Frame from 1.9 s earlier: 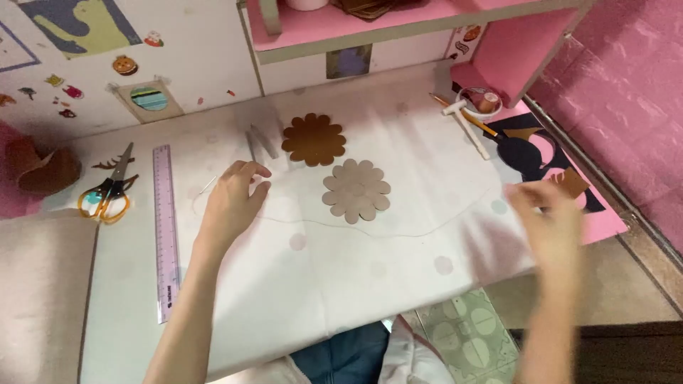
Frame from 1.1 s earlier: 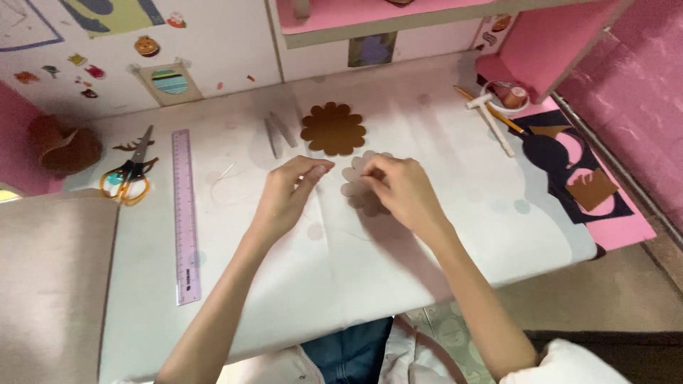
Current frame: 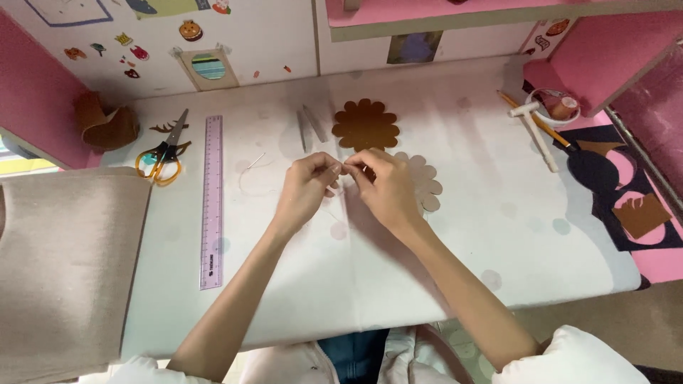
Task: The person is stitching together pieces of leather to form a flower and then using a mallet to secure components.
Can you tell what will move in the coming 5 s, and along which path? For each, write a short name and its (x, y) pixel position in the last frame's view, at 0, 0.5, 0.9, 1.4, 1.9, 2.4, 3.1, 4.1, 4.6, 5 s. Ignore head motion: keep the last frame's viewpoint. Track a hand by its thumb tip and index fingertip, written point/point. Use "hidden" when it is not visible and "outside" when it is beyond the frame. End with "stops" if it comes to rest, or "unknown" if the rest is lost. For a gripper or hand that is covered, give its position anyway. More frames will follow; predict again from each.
left hand: (338, 167)/(346, 172) (322, 179)/(338, 186) (323, 180)/(333, 188) (327, 162)/(333, 169) (326, 154)/(334, 159) (335, 165)/(340, 175) (339, 169)/(344, 172) (337, 173)/(345, 164) (335, 166)/(339, 162) (328, 159)/(340, 153)
right hand: (343, 166)/(345, 169) (347, 178)/(341, 181) (339, 186)/(338, 182) (342, 168)/(339, 173) (333, 178)/(338, 178) (341, 171)/(342, 172) (345, 164)/(346, 164) (347, 172)/(347, 172) (346, 173)/(344, 172) (350, 169)/(347, 170)

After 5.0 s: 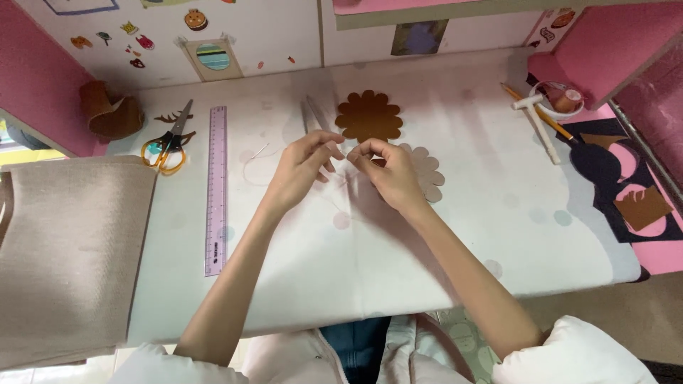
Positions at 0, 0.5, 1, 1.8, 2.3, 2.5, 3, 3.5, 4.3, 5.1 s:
orange-handled scissors: (171, 142) (171, 142) (171, 142) (171, 142) (187, 138) (187, 143) (275, 131) (362, 160) (308, 143) (224, 155)
needle with pale thread: (345, 169) (345, 169) (338, 174) (346, 201) (329, 199) (337, 202) (363, 216) stops
left hand: (330, 146)/(342, 142) (339, 150)/(342, 153) (322, 143)/(326, 149) (330, 144)/(330, 141) (186, 152)/(168, 146) (190, 160)/(171, 159) (275, 138)/(274, 143) (349, 185)/(351, 183) (303, 158)/(297, 156) (334, 157)/(348, 175)
right hand: (352, 157)/(349, 158) (353, 162)/(348, 163) (352, 170)/(346, 172) (354, 157)/(349, 162) (351, 158)/(347, 161) (359, 151)/(354, 155) (379, 130)/(371, 136) (394, 123)/(388, 129) (387, 125)/(385, 131) (360, 144)/(357, 142)

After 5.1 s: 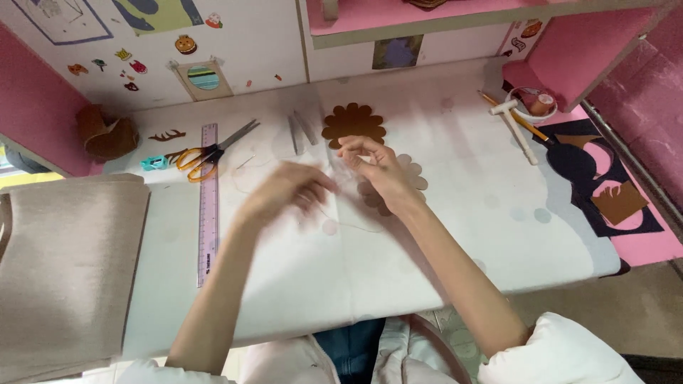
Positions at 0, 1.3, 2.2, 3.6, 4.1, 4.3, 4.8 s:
needle with pale thread: (350, 226) (278, 196) (265, 179) (241, 169) (158, 240) stops
leather flower with antler emblem: (393, 185) (393, 185) (393, 185) (362, 162) (331, 155) (329, 150) (271, 127)
left hand: (318, 168)/(333, 185) (197, 122)/(207, 121) (250, 145)/(268, 143) (267, 133)/(266, 147) (322, 154)/(303, 171) (318, 150)/(300, 170) (260, 134)/(264, 144)
right hand: (341, 155)/(338, 153) (325, 217)/(324, 216) (268, 197)/(281, 157) (363, 164)/(371, 161) (374, 137)/(346, 138) (350, 162)/(347, 136) (347, 122)/(354, 110)

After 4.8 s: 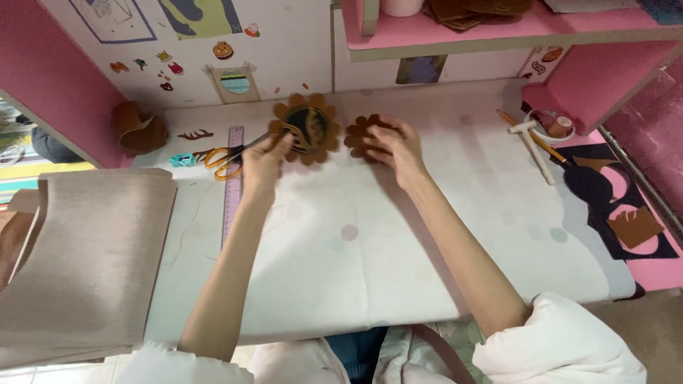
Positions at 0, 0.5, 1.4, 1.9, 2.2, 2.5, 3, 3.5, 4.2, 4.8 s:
needle with pale thread: (187, 229) (182, 229) (166, 250) (156, 264) (164, 254) (175, 241) (191, 222) (204, 205) (197, 216) (265, 151)
leather flower with antler emblem: (305, 128) (227, 116) (96, 140) (76, 115) (183, 88) (334, 144) (367, 177) (374, 176) (355, 180) (442, 124)
folded brown leather pouch: (140, 128) (140, 128) (145, 111) (148, 101) (238, 115) (377, 157) (391, 191) (398, 176) (427, 157) (447, 144)
left hand: (290, 136)/(293, 145) (214, 131)/(220, 138) (134, 168)/(147, 168) (116, 148)/(128, 152) (190, 113)/(206, 120) (315, 145)/(312, 151) (343, 166)/(343, 169) (351, 170)/(350, 170) (348, 183)/(340, 186) (286, 137)/(286, 138)
right hand: (373, 129)/(380, 118) (370, 152)/(401, 124) (135, 151)/(143, 139) (129, 94)/(142, 90) (240, 94)/(234, 66) (366, 143)/(367, 138) (390, 140)/(379, 142) (381, 185)/(376, 162) (372, 186)/(363, 160) (453, 134)/(447, 108)

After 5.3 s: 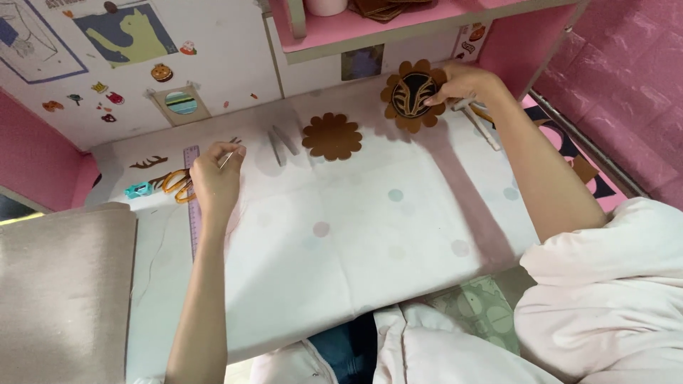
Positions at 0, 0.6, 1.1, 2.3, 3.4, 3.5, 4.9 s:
needle with pale thread: (226, 162) (161, 235) (155, 238) (212, 236) (218, 225) (221, 224) (267, 184)
leather flower with antler emblem: (414, 95) (338, 143) (289, 146) (381, 127) (384, 135) stops
plain brown leather flower: (332, 137) (332, 137) (332, 137) (332, 137) (331, 144) (319, 175) (327, 200)
folded brown leather pouch: (412, 123) (356, 166) (312, 167) (379, 87) stops
left hand: (239, 150)/(242, 151) (303, 164)/(293, 153) (286, 152)/(281, 162) (280, 169)/(297, 167) (281, 167)/(281, 180) (280, 166)/(278, 179) (301, 195)/(283, 194)
right hand: (426, 106)/(420, 82) (349, 143)/(355, 131) (312, 180)/(302, 144) (379, 113)/(376, 104) (341, 142)/(336, 138) (342, 173)/(334, 171) (523, 151)/(544, 144)

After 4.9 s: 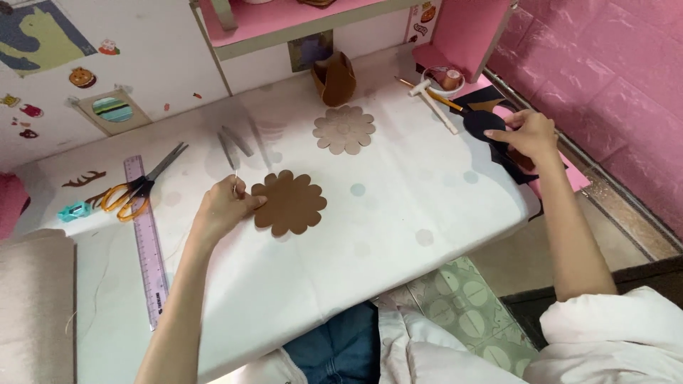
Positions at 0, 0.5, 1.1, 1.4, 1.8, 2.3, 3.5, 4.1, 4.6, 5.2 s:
needle with pale thread: (219, 192) (188, 230) (189, 221) stops
plain brown leather flower: (288, 203) (281, 200) (281, 200) (281, 200) (281, 200) (281, 200) (290, 200) (278, 174) stops
black leather circle: (485, 126) (436, 121) (304, 203) (291, 214) (288, 211) (293, 210) (280, 201) (272, 173) (267, 173) (267, 174)
left hand: (261, 199)/(240, 200) (235, 174)/(237, 183) (335, 213)/(308, 172) (331, 263)/(305, 213) (351, 256)/(315, 208) (271, 236)/(281, 228) (271, 202)/(262, 200) (268, 178)/(267, 180) stops
right hand: (485, 132)/(505, 123) (445, 109)/(454, 111) (312, 197)/(319, 195) (312, 199)/(312, 199) (314, 191)/(313, 195) (315, 189)/(315, 193) (295, 207)/(306, 190) (288, 174)/(299, 171) (292, 171)/(307, 177) (282, 174)/(304, 179)

